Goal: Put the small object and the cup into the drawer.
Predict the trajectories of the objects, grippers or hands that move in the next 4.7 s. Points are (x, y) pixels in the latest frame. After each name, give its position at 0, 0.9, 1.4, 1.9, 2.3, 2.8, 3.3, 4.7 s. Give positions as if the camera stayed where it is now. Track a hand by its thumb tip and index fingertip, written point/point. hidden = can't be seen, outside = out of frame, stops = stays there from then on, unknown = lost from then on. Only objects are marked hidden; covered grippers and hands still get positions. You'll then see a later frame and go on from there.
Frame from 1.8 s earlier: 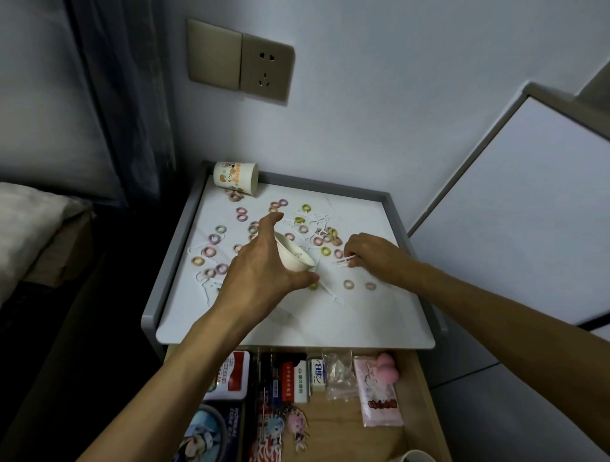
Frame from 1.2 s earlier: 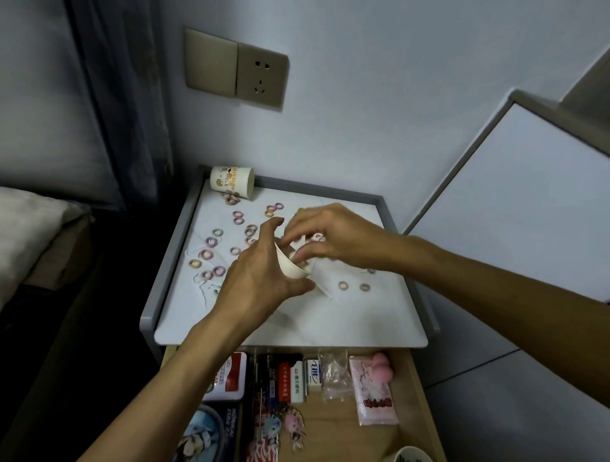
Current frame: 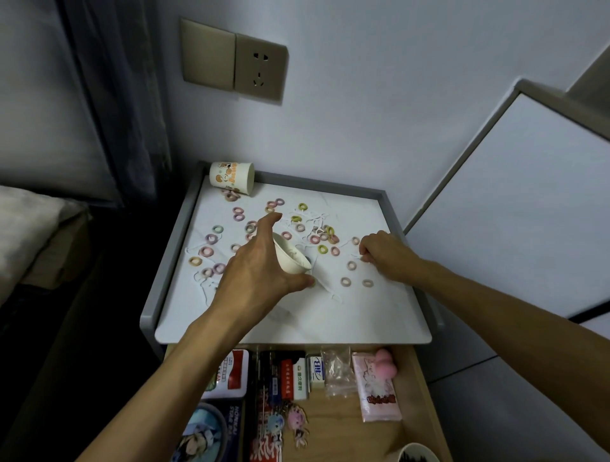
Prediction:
white paper cup holding floss picks: (291, 256) (286, 254) (289, 261) (274, 249) (258, 224) (230, 209) (240, 218) (257, 242)
white floss pick: (359, 255) (345, 232) hidden hidden hidden hidden hidden hidden
left hand: (315, 280)/(281, 211) (312, 277)/(276, 208) (317, 280)/(283, 211) (302, 268)/(264, 203) (297, 248)/(251, 189) (271, 225)/(220, 182) (270, 240)/(229, 188) (276, 265)/(251, 204)
right hand: (362, 254)/(364, 253) (352, 229)/(350, 225) (290, 250)/(279, 245) (322, 289)/(325, 283) (317, 263)/(313, 258) (318, 269)/(319, 269) (315, 243)/(312, 238) (321, 223)/(318, 222)

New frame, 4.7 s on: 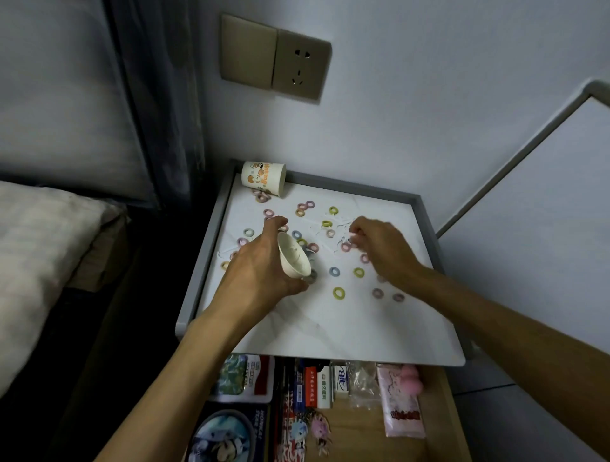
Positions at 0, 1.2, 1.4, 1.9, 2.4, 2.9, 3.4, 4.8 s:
white paper cup holding floss picks: (293, 256) (287, 245) stops
bunch of white floss picks: (347, 233) (344, 234) (349, 245) (360, 243) (341, 246) (349, 251) (345, 231) (332, 199)
right hand: (355, 232)/(351, 231) (352, 235)/(346, 234) (358, 244)/(357, 244) (371, 244)/(369, 239) (348, 251)/(340, 241) (358, 252)/(360, 249) (351, 237)/(352, 232) (341, 203)/(341, 214)

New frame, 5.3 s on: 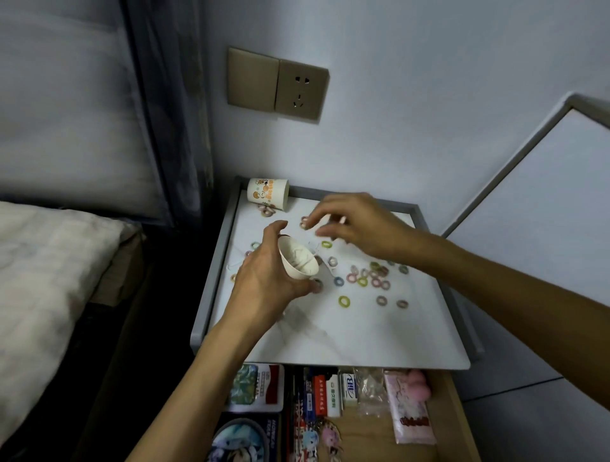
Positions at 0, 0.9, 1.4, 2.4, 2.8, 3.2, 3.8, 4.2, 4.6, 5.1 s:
white paper cup holding floss picks: (296, 259) (294, 252) (289, 249) (281, 245) (282, 248) (279, 251) (260, 235) (259, 234) (263, 235) (264, 236)
white floss pick: hidden (352, 258) (337, 259) (326, 265) (336, 236) (287, 249) hidden hidden hidden hidden
small bunch of white floss picks: hidden hidden hidden hidden hidden hidden (309, 226) (313, 226) (329, 236) (348, 248)
left hand: (321, 287)/(288, 222) (318, 277)/(282, 214) (313, 273)/(278, 214) (309, 266)/(273, 207) (308, 271)/(272, 210) (310, 270)/(275, 209) (287, 255)/(248, 197) (288, 254)/(248, 197) (292, 254)/(251, 197) (293, 258)/(255, 201)
right hand: (315, 233)/(307, 228) (354, 263)/(358, 255) (339, 264)/(341, 256) (331, 267)/(338, 268) (340, 240)/(337, 236) (288, 251)/(277, 248) (308, 232)/(314, 229) (314, 222)/(317, 225) (314, 252)/(328, 248) (330, 248)/(328, 241)

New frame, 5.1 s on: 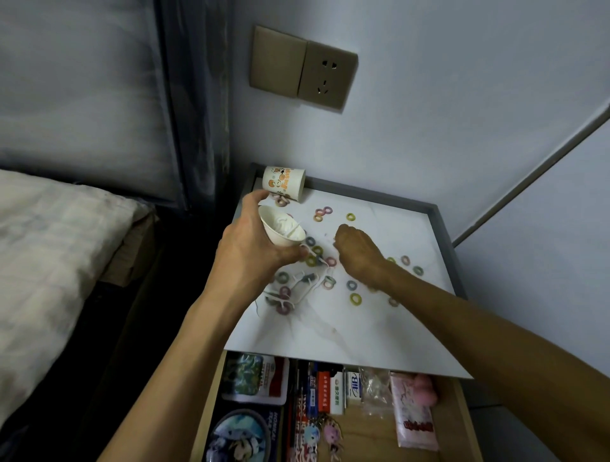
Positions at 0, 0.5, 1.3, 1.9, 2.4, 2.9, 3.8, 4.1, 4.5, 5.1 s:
white paper cup holding floss picks: (281, 227) (292, 235) (296, 236) (296, 240) (270, 224) stops
small bunch of white floss picks: (362, 245) (382, 259) (379, 233) (296, 232) hidden hidden hidden hidden hidden hidden
small bunch of white floss picks: hidden hidden hidden hidden (308, 245) (328, 218) (312, 282) (319, 281) (319, 280) (335, 280)
left hand: (310, 251)/(274, 189) (320, 256)/(285, 195) (325, 259)/(290, 197) (327, 261)/(293, 196) (296, 247)/(260, 186) (288, 243)/(251, 182) (293, 244)/(256, 183) stops
right hand: (344, 243)/(342, 236) (389, 258)/(388, 257) (378, 239)/(380, 241) (302, 235)/(286, 226) (310, 246)/(313, 248) (324, 209)/(324, 216) (318, 289)/(306, 276) (318, 288)/(312, 281) (321, 281)/(321, 278) (333, 284)/(333, 277)

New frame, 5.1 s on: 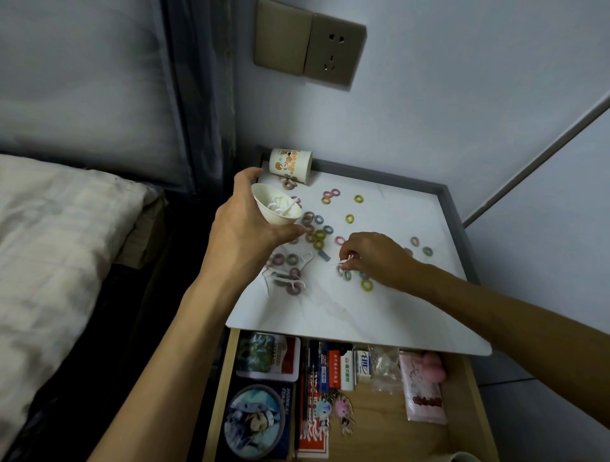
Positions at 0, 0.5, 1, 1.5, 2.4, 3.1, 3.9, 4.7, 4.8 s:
white paper cup holding floss picks: (275, 205) (281, 208) (296, 223) (254, 203) (225, 184) (227, 189) (243, 197) (251, 200) (253, 200)
small bunch of white floss picks: (344, 261) (349, 235) (299, 211) hidden hidden hidden hidden hidden hidden
bunch of white floss picks: (288, 280) (288, 280) (288, 280) (288, 280) (288, 280) (287, 271) (309, 243) (320, 223) (321, 223)
left hand: (304, 227)/(265, 167) (310, 230)/(272, 169) (321, 246)/(291, 176) (282, 228)/(238, 162) (266, 207)/(212, 151) (267, 206)/(212, 155) (278, 217)/(231, 166) (285, 220)/(240, 167) (286, 221)/(241, 168)
right hand: (342, 265)/(343, 259) (351, 238)/(346, 230) (304, 212)/(292, 211) (304, 232)/(294, 225) (331, 243)/(318, 238) (291, 279)/(293, 265) (312, 247)/(319, 253) (329, 223)/(332, 231) (333, 222)/(339, 234)

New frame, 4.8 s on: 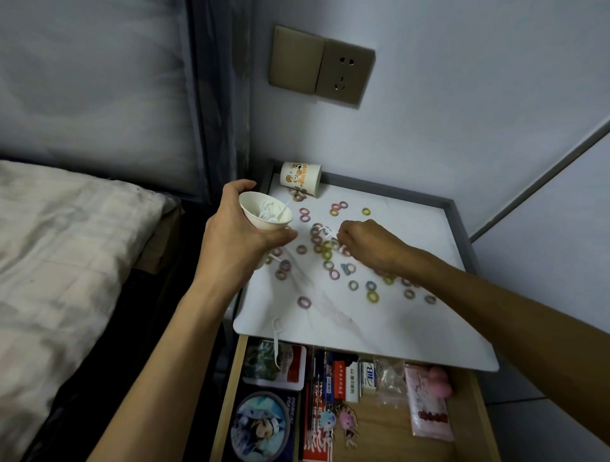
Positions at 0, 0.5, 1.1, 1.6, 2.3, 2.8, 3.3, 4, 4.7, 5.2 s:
white paper cup holding floss picks: (265, 211) (269, 212) (271, 211) (273, 212) (276, 214) (281, 218) (291, 225) (238, 202) stops
bunch of white floss picks: (329, 234) (335, 235) (340, 234) (343, 235) (346, 234) (352, 205) (304, 213) hidden hidden hidden
white floss pick: (276, 340) (276, 340) (276, 340) (276, 340) (276, 340) (276, 340) (276, 340) (276, 344) (273, 245) (290, 256)
left hand: (296, 232)/(255, 181) (298, 233)/(259, 181) (302, 233)/(262, 181) (304, 233)/(264, 182) (305, 234)/(268, 181) (309, 242)/(273, 186) (315, 248)/(288, 191) (271, 221)/(225, 171) stops
right hand: (340, 233)/(346, 245) (335, 241)/(334, 233) (339, 233)/(344, 248) (341, 230)/(344, 247) (338, 240)/(336, 245) (337, 208)/(337, 219) (300, 221)/(285, 205) (280, 344)/(261, 330) (276, 252)/(280, 251) (313, 254)/(302, 249)

